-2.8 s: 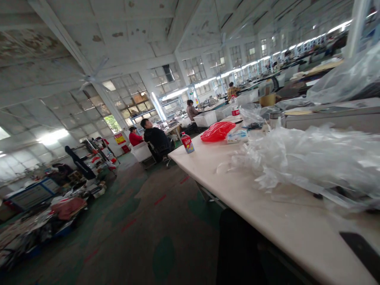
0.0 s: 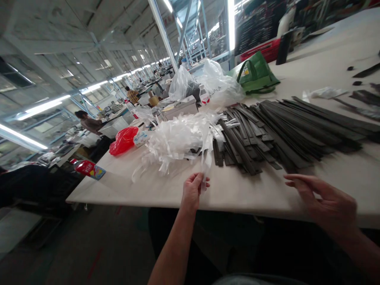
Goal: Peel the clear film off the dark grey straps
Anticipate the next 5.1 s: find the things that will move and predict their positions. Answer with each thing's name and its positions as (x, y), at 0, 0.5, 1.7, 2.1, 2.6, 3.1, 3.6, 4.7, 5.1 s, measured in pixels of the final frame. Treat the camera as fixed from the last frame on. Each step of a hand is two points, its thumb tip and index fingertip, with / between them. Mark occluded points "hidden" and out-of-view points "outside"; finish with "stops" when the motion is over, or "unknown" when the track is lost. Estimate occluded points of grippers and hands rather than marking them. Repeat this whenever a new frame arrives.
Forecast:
clear film sleeve: (206, 158) (214, 170) (217, 185) (215, 183) (209, 180) (213, 174) (213, 171) (233, 196) (242, 189)
dark grey strap: hidden hidden hidden hidden (273, 157) (308, 216) (274, 228) (258, 221) (258, 224)
dark grey strap: hidden hidden hidden hidden (275, 160) (307, 227) (292, 248) (262, 219) (265, 224)
left hand: (202, 172)/(204, 176) (215, 187)/(214, 190) (232, 197)/(238, 203) (232, 199)/(233, 206) (218, 189)/(220, 191) (221, 178)/(222, 181) (219, 176)/(222, 178) (236, 195)/(242, 202) (222, 187)/(225, 185)
right hand: (294, 182)/(287, 176) (216, 174)/(219, 179) (236, 153)/(239, 147) (232, 146)/(237, 143) (253, 143)/(253, 148) (322, 250)/(310, 238) (308, 263)/(292, 243) (262, 228)/(260, 229) (269, 237)/(262, 234)

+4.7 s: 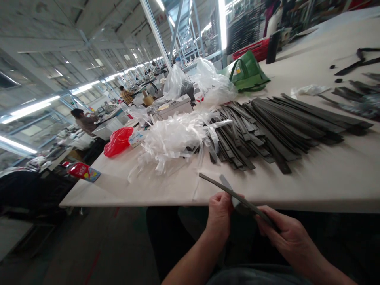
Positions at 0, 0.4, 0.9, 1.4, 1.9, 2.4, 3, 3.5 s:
clear film sleeve: (229, 190) (237, 183) (235, 203) (231, 206) (226, 202) (228, 200) (225, 202) (231, 203)
dark grey strap: (252, 212) (253, 215) (254, 221) (243, 213) (236, 209) (237, 208) (236, 211) (240, 209)
dark grey strap: (255, 210) (259, 214) (259, 218) (245, 211) (238, 208) (239, 205) (238, 210) (240, 206)
left hand: (231, 189)/(237, 195) (218, 182)/(220, 180) (223, 185)/(230, 186) (229, 199)/(239, 202) (217, 189)/(223, 190) (229, 198)/(233, 194) (222, 194)/(224, 193) (226, 195)/(230, 195)
right hand: (256, 219)/(254, 220) (262, 227)/(256, 224) (263, 234)/(254, 233) (242, 218)/(242, 224) (234, 214)/(234, 218) (231, 209)/(230, 215) (231, 210)/(230, 216) (232, 206)/(234, 212)

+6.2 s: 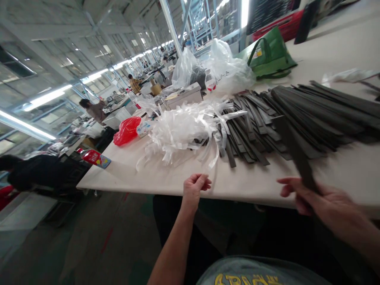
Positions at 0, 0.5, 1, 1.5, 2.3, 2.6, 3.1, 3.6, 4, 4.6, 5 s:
dark grey strap: (309, 180) (247, 174) (258, 166) (259, 170) (258, 173) (257, 182) (253, 191) (245, 197) (258, 181) (281, 212) (276, 213)
clear film sleeve: (214, 158) (233, 167) (247, 163) (245, 170) (247, 184) (246, 193) (247, 198) (227, 178) (235, 186) (208, 161) (208, 161)
left hand: (206, 174)/(207, 178) (235, 198)/(241, 202) (181, 179)/(174, 172) (221, 189)/(220, 201) (251, 207)/(248, 212) (249, 204)/(243, 208) (254, 209)/(246, 203) (262, 220)/(257, 223) (249, 205)/(247, 208) (219, 169)/(223, 174) (217, 168)/(222, 171)
right hand: (296, 181)/(284, 187) (230, 180)/(233, 182) (244, 172)/(247, 174) (245, 173)/(245, 179) (245, 176)/(245, 179) (241, 187)/(244, 187) (244, 199)/(250, 203) (246, 204)/(257, 209) (261, 183)/(251, 191) (285, 220)/(283, 216) (280, 221)/(279, 217)

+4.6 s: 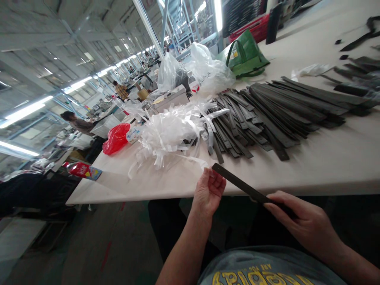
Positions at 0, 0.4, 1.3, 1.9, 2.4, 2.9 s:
dark grey strap: (264, 199) (260, 202) (240, 194) (235, 193) (236, 192) (311, 146)
clear film sleeve: (196, 161) (196, 161) (215, 170) (224, 183) (232, 188) (304, 137)
left hand: (206, 167)/(211, 171) (205, 166)/(209, 169) (227, 182)/(231, 176) (215, 173)/(218, 171) (212, 167)/(214, 165) (238, 185)/(234, 181)
right hand: (267, 207)/(266, 203) (264, 208)/(263, 205) (241, 202)/(245, 212) (238, 198)/(238, 206) (238, 197)/(240, 206) (312, 149)/(304, 157)

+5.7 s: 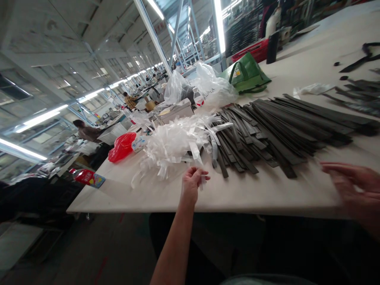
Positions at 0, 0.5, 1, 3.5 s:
clear film sleeve: (197, 157) (227, 180) (227, 197) (203, 177)
left hand: (202, 167)/(201, 170) (231, 199)/(229, 195) (239, 212)/(238, 217) (230, 197)/(229, 200)

